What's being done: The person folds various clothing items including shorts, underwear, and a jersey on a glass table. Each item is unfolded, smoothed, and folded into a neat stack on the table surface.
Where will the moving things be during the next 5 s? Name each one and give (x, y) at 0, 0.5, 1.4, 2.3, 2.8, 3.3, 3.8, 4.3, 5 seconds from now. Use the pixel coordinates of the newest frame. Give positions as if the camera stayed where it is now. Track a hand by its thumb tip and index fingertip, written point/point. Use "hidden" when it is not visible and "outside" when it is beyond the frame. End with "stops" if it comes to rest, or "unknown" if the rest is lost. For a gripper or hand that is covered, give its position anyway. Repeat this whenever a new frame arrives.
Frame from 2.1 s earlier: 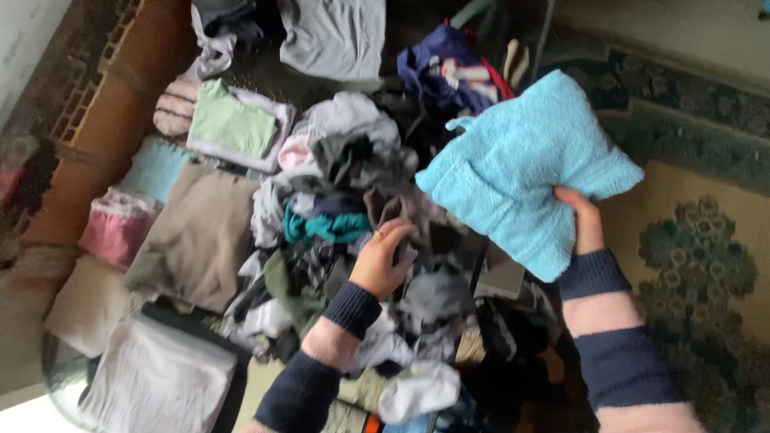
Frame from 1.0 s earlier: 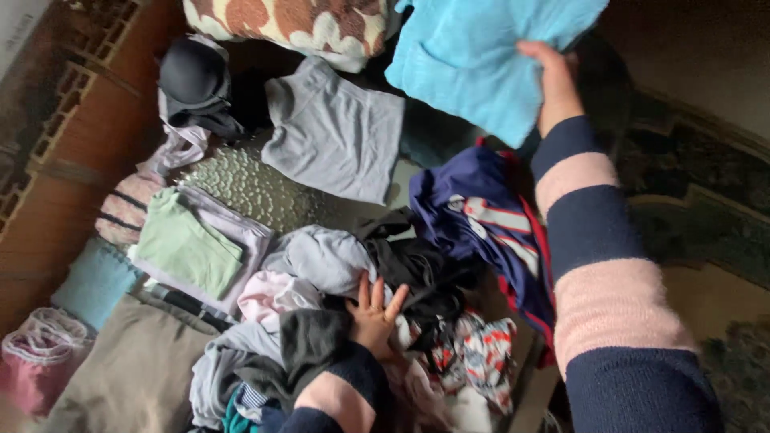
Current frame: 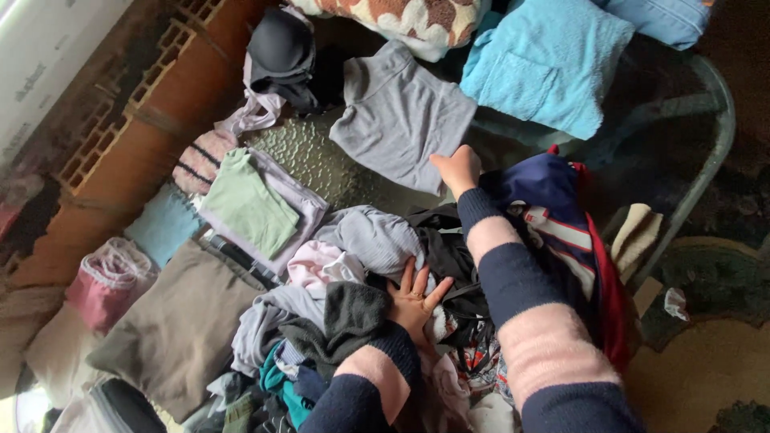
folded grey top: (403, 118) (389, 137) outside outside outside outside outside stops
left hand: (424, 347)/(453, 280) (429, 323)/(453, 271) outside/(122, 432) outside outside outside outside outside outside
right hand: (431, 159)/(447, 156) (406, 132)/(415, 114) outside outside outside outside outside outside (376, 411)/(375, 401)

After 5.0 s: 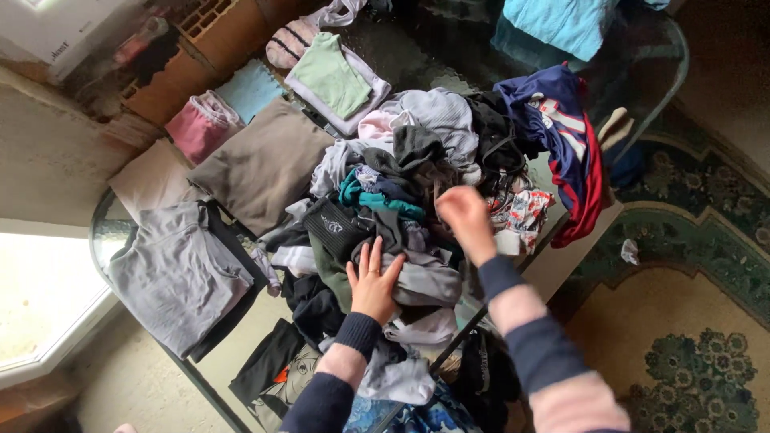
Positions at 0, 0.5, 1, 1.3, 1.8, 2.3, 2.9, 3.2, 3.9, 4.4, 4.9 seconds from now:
lavender-grey briefs: (439, 120) (431, 115) (418, 87) (379, 123) (302, 220) (276, 257) (295, 257) (334, 243) (321, 289) (349, 327) (324, 224)
left hand: (386, 295)/(404, 259) (400, 277)/(407, 251) (403, 294)/(406, 255) (395, 232)/(344, 173) (267, 202)/(275, 186) (263, 262)/(215, 190) (290, 250)/(267, 217) (301, 253)/(296, 233) (342, 313)/(350, 280) (305, 329)/(317, 324) (219, 304)/(218, 274)
right hand: (440, 206)/(441, 198) (448, 141)/(460, 133) (438, 61)/(447, 60) (352, 151)/(362, 149) (319, 242)/(314, 191) (301, 268)/(294, 227) (271, 254)/(270, 255) (292, 280)/(276, 272) (305, 346)/(295, 343) (376, 315)/(364, 316) (440, 204)/(451, 206)

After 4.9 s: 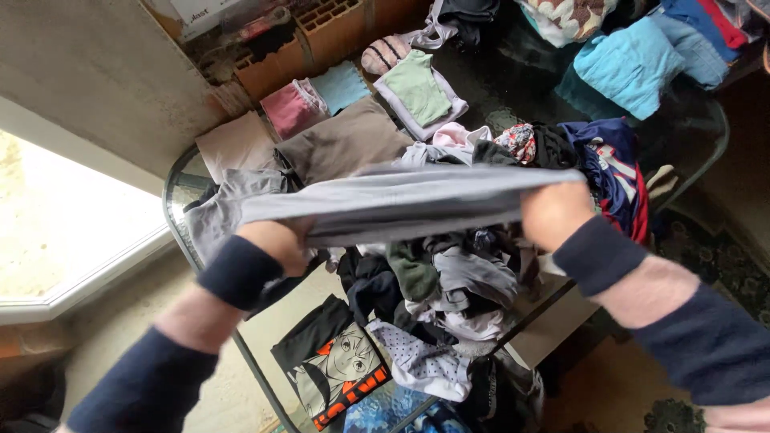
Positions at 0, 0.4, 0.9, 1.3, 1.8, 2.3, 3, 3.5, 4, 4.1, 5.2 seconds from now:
lavender-grey briefs: (415, 202) (402, 227) (429, 165) (437, 242) (432, 244) (427, 247) (422, 261) (425, 254) (423, 253) (419, 255) (433, 258)
left hand: (317, 251)/(314, 227) (280, 207)/(287, 209) (243, 216)/(235, 206) (376, 335)/(375, 331) (382, 345)/(396, 332) (396, 314)/(408, 303) (392, 186)/(392, 191) (387, 189)/(374, 192) (363, 194)/(361, 193) (366, 192)/(367, 185) (429, 316)/(439, 300)
right hand: (526, 202)/(533, 207) (530, 167)/(544, 167) (595, 155)/(569, 151) (555, 266)/(539, 260) (537, 262)/(520, 248) (506, 228)/(500, 222) (400, 179)/(401, 184) (415, 172)/(422, 156) (427, 159)/(419, 155) (423, 156)/(416, 151) (507, 267)/(495, 265)

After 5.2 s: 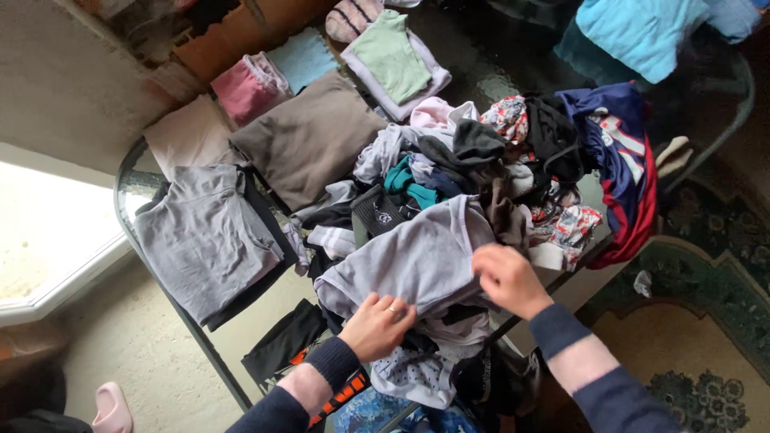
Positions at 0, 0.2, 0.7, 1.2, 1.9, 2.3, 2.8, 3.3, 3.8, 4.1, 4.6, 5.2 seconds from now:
lavender-grey briefs: (409, 259) (410, 260) (413, 256) (407, 263) (409, 263) (405, 266) (406, 265) (399, 270) (397, 275) (412, 277) (429, 264) (433, 267)
left hand: (402, 327)/(412, 309) (440, 314)/(446, 294) (458, 302)/(471, 272) (461, 275)/(466, 249) (453, 277)/(464, 262) (391, 267)/(386, 252) (370, 249)/(377, 247) (349, 287)/(338, 285) (328, 297)/(331, 297) (374, 276)/(367, 274) (417, 241)/(413, 234) (411, 310)/(415, 243)
right hand: (488, 272)/(474, 270) (473, 213)/(455, 203) (509, 193)/(506, 187) (494, 235)/(502, 225) (469, 261)/(487, 221) (421, 282)/(409, 258) (393, 296)/(402, 255) (392, 292)/(388, 267) (382, 268)/(385, 252) (432, 274)/(419, 262) (425, 325)/(422, 295) (438, 297)/(429, 288)

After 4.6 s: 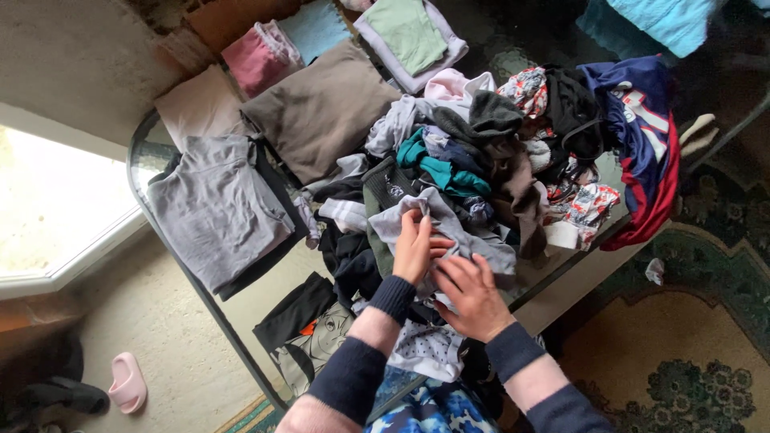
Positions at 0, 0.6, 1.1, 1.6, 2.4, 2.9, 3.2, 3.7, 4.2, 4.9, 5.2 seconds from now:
lavender-grey briefs: (439, 241) (444, 243) (434, 244) (308, 214) (245, 44) (270, 69) (259, 53) stops
black boxers with lettered waistband: hidden hidden hidden hidden hidden hidden hidden hidden hidden (486, 375) (476, 361)
left hand: (427, 217)/(423, 211) (420, 286)/(425, 219) (414, 258)/(419, 241) (322, 198)/(336, 202) (210, 57)/(214, 65) (254, 97)/(239, 90) (251, 101)/(220, 78) (303, 186)/(291, 158) (437, 386)/(442, 390) (444, 412)/(452, 415) (444, 397)/(452, 402)
right hand: (434, 301)/(431, 270) (448, 273)/(438, 264) (447, 239)/(434, 227) (333, 195)/(322, 168) (256, 10)/outside (290, 44)/(294, 25) (279, 43)/(288, 26) (304, 172)/(306, 157) (488, 359)/(486, 347) (481, 394)/(484, 388) (467, 373)/(473, 366)

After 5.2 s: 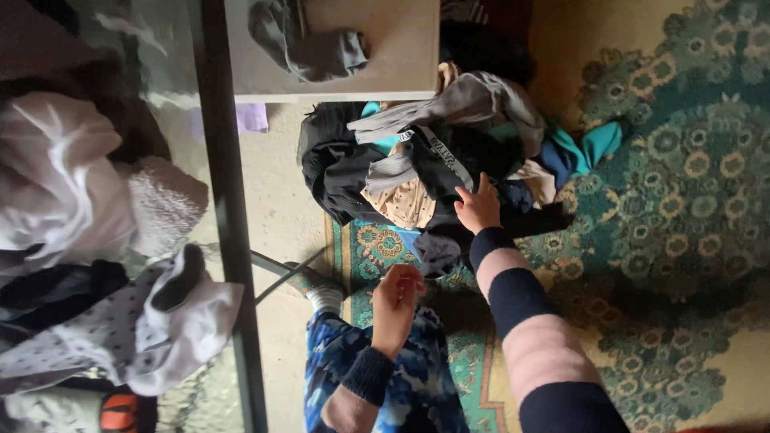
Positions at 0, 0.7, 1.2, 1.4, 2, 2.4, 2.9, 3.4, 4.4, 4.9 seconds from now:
black boxers with lettered waistband: (451, 180) (459, 203) outside hidden hidden hidden hidden hidden hidden hidden
left hand: (407, 282)/(422, 278) (423, 287)/(434, 281) (338, 408)/(355, 364) unknown
right hand: (456, 202)/(457, 187) (487, 195)/(481, 190) (587, 414)/outside unknown

